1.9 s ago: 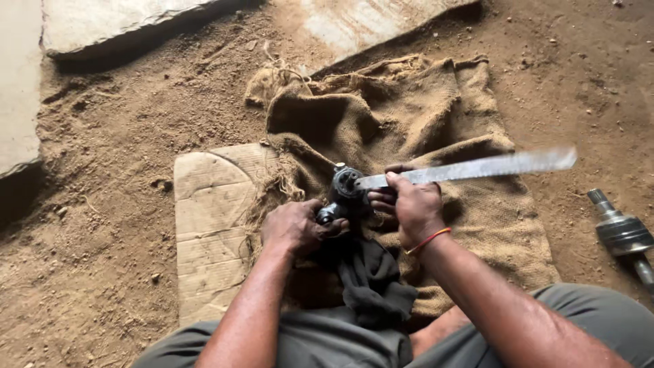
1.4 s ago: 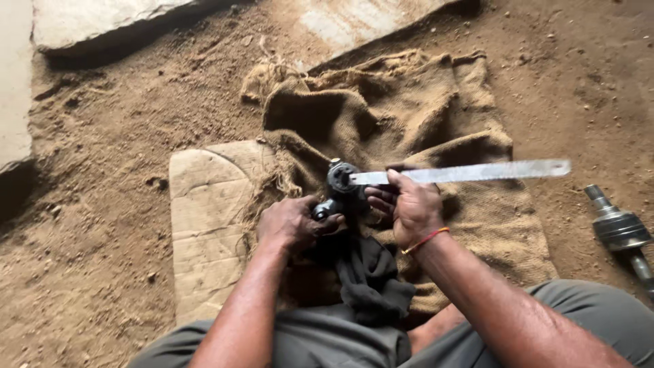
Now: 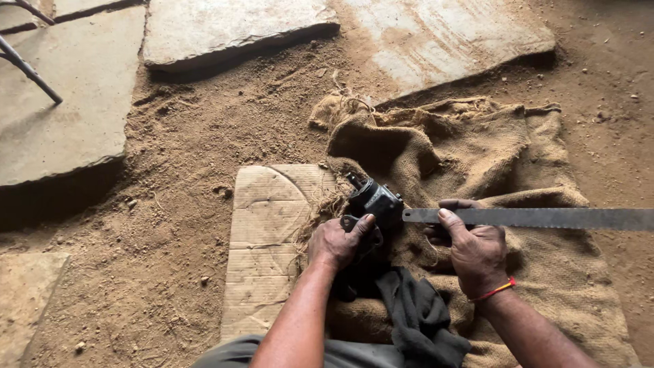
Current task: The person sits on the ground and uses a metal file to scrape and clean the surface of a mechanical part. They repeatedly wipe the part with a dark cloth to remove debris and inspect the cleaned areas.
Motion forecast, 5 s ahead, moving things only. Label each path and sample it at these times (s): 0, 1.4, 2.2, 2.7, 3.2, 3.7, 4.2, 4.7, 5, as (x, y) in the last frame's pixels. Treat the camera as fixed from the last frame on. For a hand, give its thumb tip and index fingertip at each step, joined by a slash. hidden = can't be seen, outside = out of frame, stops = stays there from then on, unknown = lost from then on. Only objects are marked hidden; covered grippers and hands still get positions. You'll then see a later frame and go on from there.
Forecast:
flat metal hacksaw blade: (542, 218) (490, 237) (486, 247) (488, 241) (488, 243) (493, 236) (496, 219) (495, 236) (495, 230)
black metal mechanical part: (370, 210) (388, 222) stops
left hand: (370, 216)/(355, 235) (384, 234)/(364, 244) stops
right hand: (445, 212)/(440, 206) (421, 196)/(423, 197) (413, 200)/(416, 203) (414, 195)/(419, 197) (407, 203)/(411, 204) (406, 201)/(410, 201) (416, 189)/(423, 192) stops

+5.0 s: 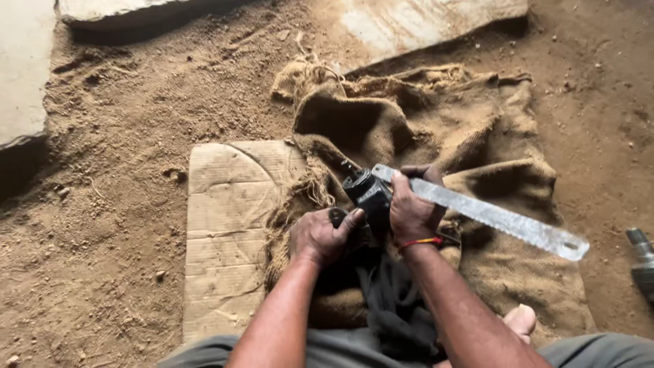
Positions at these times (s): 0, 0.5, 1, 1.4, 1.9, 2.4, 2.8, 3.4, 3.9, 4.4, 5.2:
flat metal hacksaw blade: (475, 210) (449, 202) (459, 166) (512, 202) (558, 140) (548, 157) (543, 174) (563, 185) (483, 299) (530, 234) (451, 207)
black metal mechanical part: (365, 202) (363, 201) (367, 205) (387, 214) (392, 222) stops
left hand: (362, 212)/(345, 223) (363, 214)/(340, 227) (368, 221)/(341, 227) (375, 238)/(350, 220) (360, 232)/(362, 226) (358, 242)/(361, 234) (357, 241)/(359, 235) (363, 234)/(365, 229) (363, 241)/(360, 235) (361, 238)/(360, 233) (358, 241)/(360, 234)
right hand: (397, 172)/(405, 173) (385, 167)/(391, 167) (384, 164)/(391, 162) (436, 186)/(439, 179) (446, 173)/(442, 165) (435, 197)/(430, 185) (447, 213)/(440, 205) (448, 212)/(434, 198) (424, 224)/(418, 215) (423, 204)/(421, 195) (420, 206)/(416, 200)

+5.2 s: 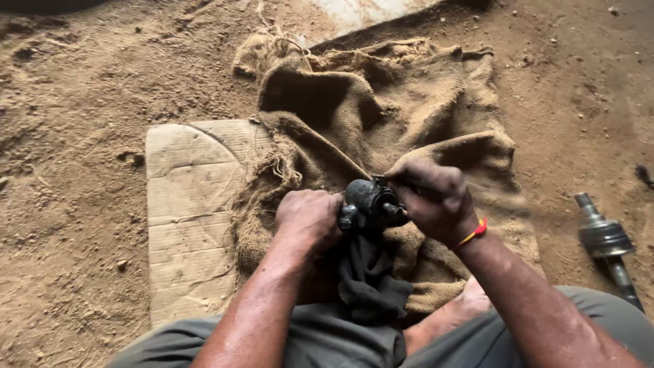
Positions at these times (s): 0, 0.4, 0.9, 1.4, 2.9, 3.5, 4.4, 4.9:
flat metal hacksaw blade: (424, 186) (512, 196) (525, 175) (516, 168) (502, 181) (503, 185) (491, 138) (469, 136)
black metal mechanical part: (363, 205) (365, 205) (365, 204) (367, 203) (363, 191) stops
left hand: (332, 224)/(334, 218) (335, 224)/(337, 217) (338, 222)/(338, 215) (341, 222)/(337, 213) (342, 211)/(333, 200) (344, 208)/(338, 205) (334, 213)/(332, 210) (332, 214)/(332, 208)
right hand: (394, 187)/(389, 180) (404, 179)/(402, 172) (425, 148)/(430, 144) (420, 168)/(421, 162) (432, 156)/(429, 154) (429, 158)/(426, 153) (426, 158)/(427, 151) (414, 154)/(410, 158)

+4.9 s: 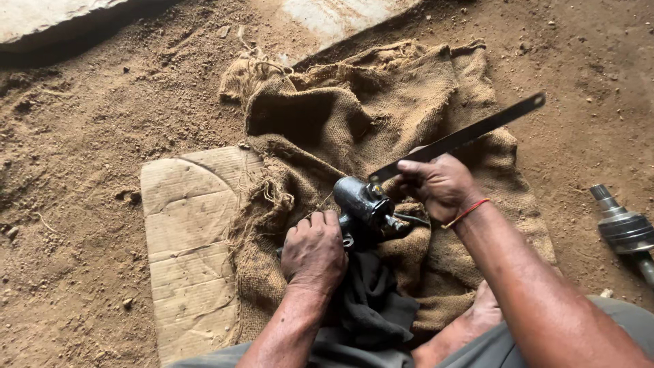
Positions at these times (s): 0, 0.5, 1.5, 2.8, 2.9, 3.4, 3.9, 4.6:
flat metal hacksaw blade: (457, 139) (466, 130) (446, 127) (431, 100) (475, 86) (432, 95) (416, 160) (492, 100)
right hand: (402, 163)/(400, 167) (401, 162)/(405, 168) (383, 170)/(384, 165) (378, 172)/(380, 168) (385, 161)/(397, 150) (368, 170)/(380, 159) (392, 165)/(403, 162) (394, 162)/(400, 170)

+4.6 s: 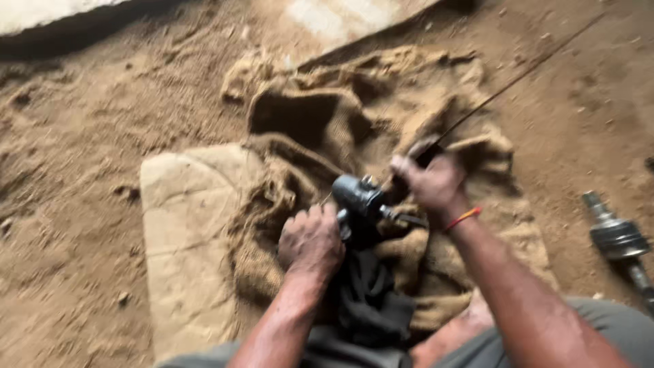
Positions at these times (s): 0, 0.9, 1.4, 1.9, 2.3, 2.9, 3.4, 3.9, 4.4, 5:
flat metal hacksaw blade: (490, 99) (412, 153) (444, 104) (439, 116) (444, 114) (438, 114) (438, 110) (443, 98) (386, 121) (367, 154)
black metal mechanical part: (353, 204) (350, 206) (346, 203) (335, 203) (335, 203) (335, 203) (335, 203) (340, 204) (331, 215) (330, 215)
left hand: (331, 225)/(329, 216) (324, 224)/(322, 220) (322, 225)/(317, 217) (296, 246)/(272, 215) (329, 246)/(315, 212) (342, 243)/(327, 206) (352, 241)/(334, 198) (328, 250)/(312, 204) (323, 244)/(307, 222) (322, 244)/(309, 223)
right hand: (393, 159)/(398, 167) (386, 160)/(387, 164) (382, 159)/(389, 157) (379, 163)/(383, 170) (378, 161)/(390, 172) (374, 162)/(380, 172) (373, 163)/(380, 176) (376, 158)/(377, 167) (333, 203)/(341, 183) (334, 202)/(347, 193)

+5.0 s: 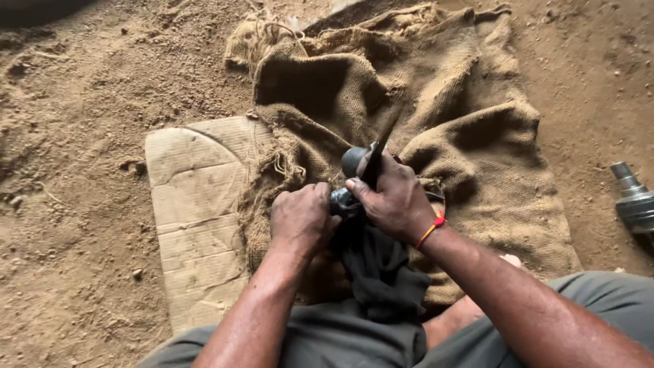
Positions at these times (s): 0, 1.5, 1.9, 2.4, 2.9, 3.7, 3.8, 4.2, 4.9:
flat metal hacksaw blade: (384, 133) (370, 108) (370, 127) (474, 119) (468, 126) (462, 109) (466, 103) (527, 64) (482, 73)
black metal mechanical part: (347, 194) (346, 200) (346, 200) (367, 195) (367, 195) (367, 195) (367, 195) (367, 195) (366, 173)
dark cloth rag: (384, 276) (384, 276) (384, 276) (384, 276) (402, 268) (344, 185) (332, 176) (293, 168) (325, 178)
left hand: (339, 223)/(326, 203) (337, 225)/(324, 204) (339, 223)/(326, 203) (327, 239)/(316, 206) (380, 278)/(381, 259) (344, 167)/(334, 155) (331, 159)/(324, 151) (298, 170)/(297, 160) (356, 202)/(357, 187)
right hand: (351, 181)/(363, 172) (346, 183)/(354, 165) (346, 184)/(355, 163) (433, 123)/(425, 130) (433, 129)/(423, 131) (396, 139)/(385, 142) (400, 138)/(385, 137) (407, 133)/(401, 130) (415, 124)/(410, 124)

